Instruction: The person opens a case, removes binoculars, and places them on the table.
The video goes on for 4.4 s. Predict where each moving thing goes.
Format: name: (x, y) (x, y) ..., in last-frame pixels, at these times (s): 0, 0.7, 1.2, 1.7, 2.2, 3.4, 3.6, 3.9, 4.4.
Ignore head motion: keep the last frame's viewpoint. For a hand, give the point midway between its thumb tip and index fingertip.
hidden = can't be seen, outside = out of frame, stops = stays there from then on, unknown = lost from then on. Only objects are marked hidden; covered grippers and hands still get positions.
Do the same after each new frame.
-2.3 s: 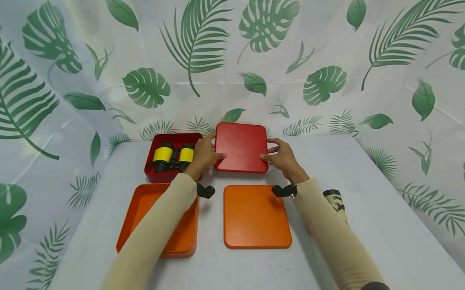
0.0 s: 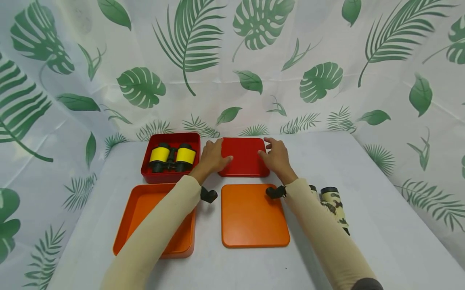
left hand: (235, 148) (230, 141) (209, 135) (190, 138) (173, 143) (169, 151) stops
right hand: (269, 144) (249, 136) (229, 136) (209, 142) (197, 145) (191, 151) stops

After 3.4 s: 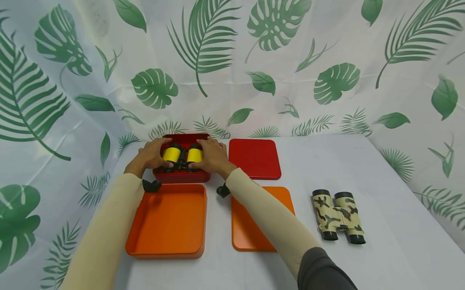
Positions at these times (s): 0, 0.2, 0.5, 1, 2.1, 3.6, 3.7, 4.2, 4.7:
yellow and black binoculars: (183, 157) (183, 157) (183, 158) (183, 157) (185, 157) (208, 149) (213, 149) (239, 151) (264, 152)
left hand: (181, 151) (181, 152) (182, 153) (182, 152) (179, 153) (199, 144) (203, 144) (231, 146) (256, 147)
right hand: (202, 152) (202, 152) (202, 152) (202, 152) (206, 152) (232, 143) (236, 144) (263, 146) (289, 148)

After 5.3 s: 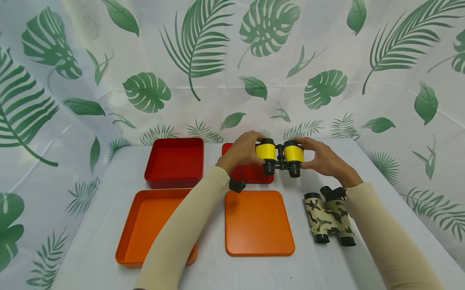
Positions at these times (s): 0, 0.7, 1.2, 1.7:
yellow and black binoculars: (280, 156) (298, 161) (300, 164) (302, 163)
left hand: (273, 150) (290, 155) (294, 158) (296, 157)
right hand: (303, 152) (319, 158) (322, 160) (324, 160)

